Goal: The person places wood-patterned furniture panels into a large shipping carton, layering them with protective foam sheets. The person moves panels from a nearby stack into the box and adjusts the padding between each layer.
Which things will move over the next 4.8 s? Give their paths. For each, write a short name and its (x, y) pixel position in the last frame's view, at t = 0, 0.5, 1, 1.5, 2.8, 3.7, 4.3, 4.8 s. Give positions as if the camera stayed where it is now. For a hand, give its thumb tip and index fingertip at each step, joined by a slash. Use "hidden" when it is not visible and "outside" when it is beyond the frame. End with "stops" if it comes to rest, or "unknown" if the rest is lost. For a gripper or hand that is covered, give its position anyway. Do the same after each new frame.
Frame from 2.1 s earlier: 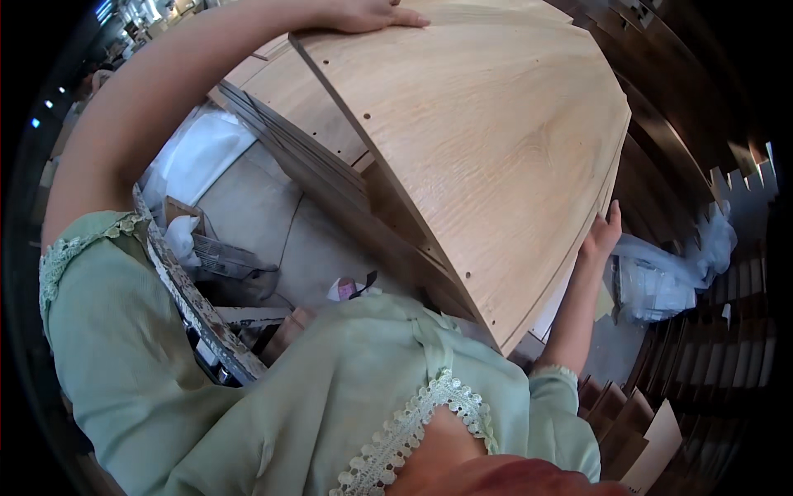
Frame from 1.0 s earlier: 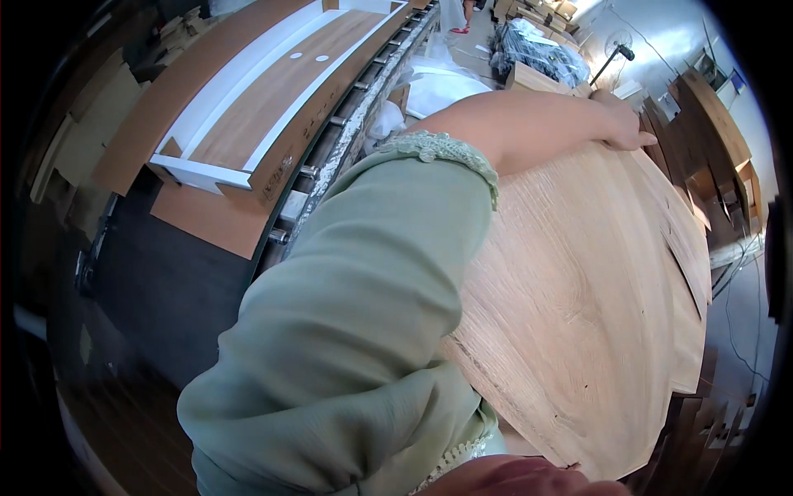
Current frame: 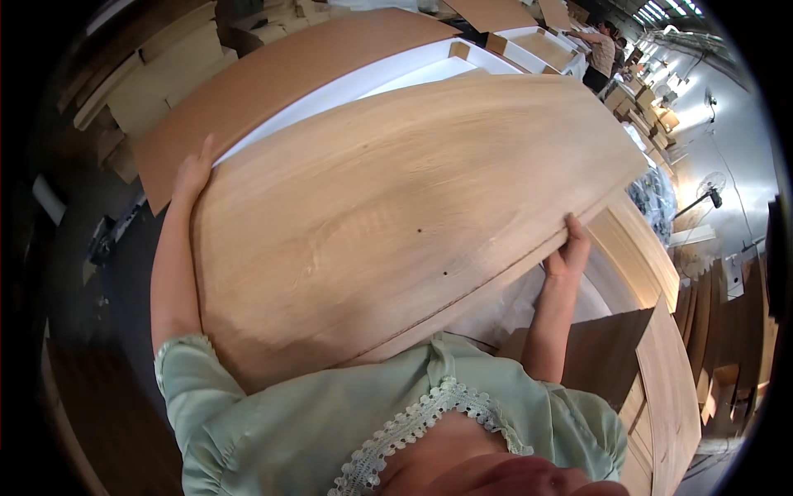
wood-patterned panel with groove: (403, 205) (346, 165) (371, 168) (379, 173) (386, 158) (437, 101) stops
left hand: (211, 139)/(200, 158) (163, 143)/(153, 181) (225, 121)/(211, 145) (251, 144)/(239, 166) (346, 227)/(335, 204) (452, 146)/(455, 133) (458, 140)/(457, 125) (511, 81)/(502, 79)
right hand: (570, 215)/(560, 201) (475, 126)/(461, 124) (482, 126)/(473, 128) (479, 124)/(476, 134) (439, 173)/(421, 154) (535, 214)/(535, 204) (561, 269)/(560, 270) (570, 259)/(565, 262)

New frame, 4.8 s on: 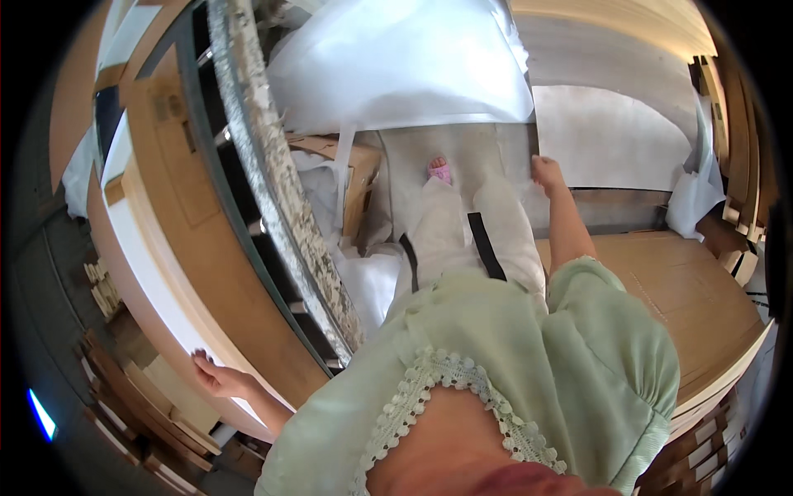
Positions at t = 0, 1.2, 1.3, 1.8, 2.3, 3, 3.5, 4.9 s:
white foam sheet: (396, 68) (431, 39) (432, 48) (439, 159) (436, 241) (380, 299) (273, 338) (266, 208)
left hand: (202, 357)/(200, 350) (456, 125)/(438, 109) (446, 158)/(436, 146) (400, 402)/(405, 380) (435, 431)/(434, 410) (436, 453)/(435, 447) outside (306, 401)/(292, 419)
right hand: (532, 158)/(529, 163) (470, 111)/(461, 107) (487, 132)/(482, 134) (517, 81)/(505, 98) (422, 77)/(452, 49) (233, 154)/(229, 148) unknown

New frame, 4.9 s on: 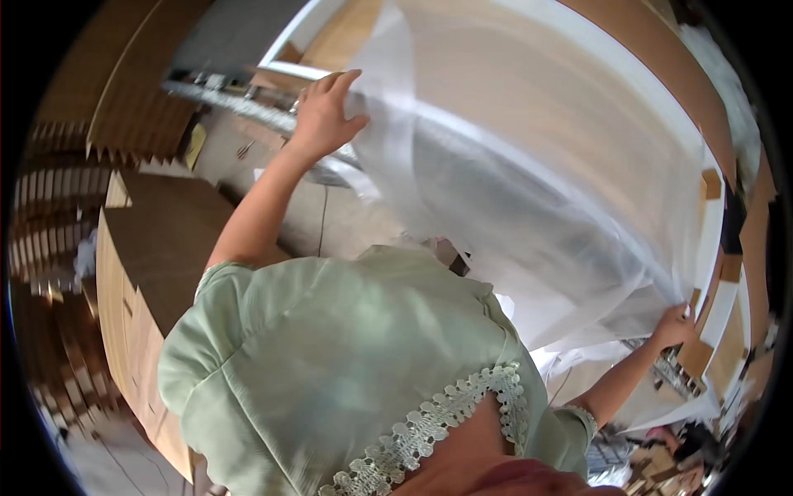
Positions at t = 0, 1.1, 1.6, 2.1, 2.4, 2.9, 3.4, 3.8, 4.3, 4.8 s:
white foam sheet: (527, 186) (534, 176) (543, 198) (569, 204) (595, 224) stops
left hand: (363, 107)/(354, 69) (268, 82)/(267, 76) (470, 76)/(481, 53) (477, 125)/(500, 117) (535, 96)/(538, 89) (493, 390)/(498, 395) (479, 368)/(479, 365) (486, 371)/(484, 368) (520, 436)/(529, 432) (536, 444)/(547, 422)
right hand: (682, 303)/(688, 307) (697, 312)/(698, 315) (660, 262)/(674, 263) (610, 356)/(622, 362) (460, 426)/(457, 426) (453, 417)/(444, 417) (493, 421)/(493, 434) (454, 435)/(450, 439) (438, 420)/(444, 408) (409, 450)/(421, 441)

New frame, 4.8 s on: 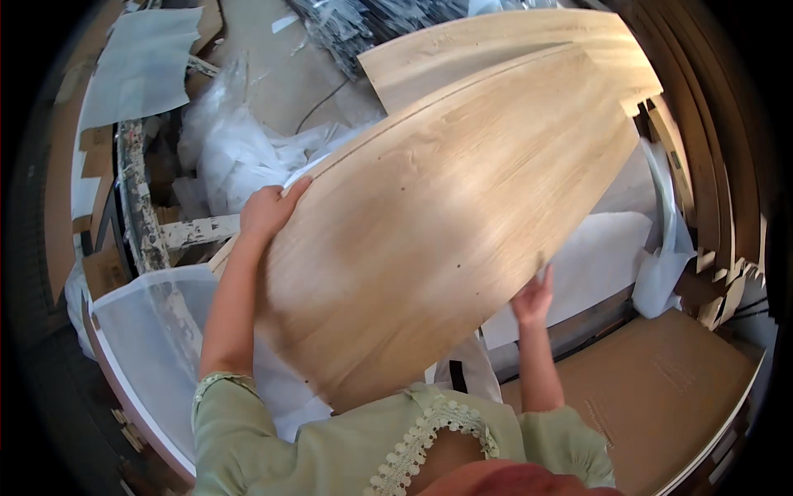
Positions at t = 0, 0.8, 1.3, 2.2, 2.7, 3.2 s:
wood-patterned panel with groove: (446, 217) (213, 455) outside (198, 487) (207, 460) (215, 473)
left hand: (309, 179)/(287, 205) (151, 477)/(167, 474) outside (209, 486)/(220, 486) (203, 473)/(214, 472) (251, 483)/(239, 477)
right hand: (543, 267)/(519, 254) (306, 328)/(288, 307) (166, 438)/(170, 438) (164, 405)/(166, 396) (150, 369)/(161, 363) (189, 425)/(183, 410)

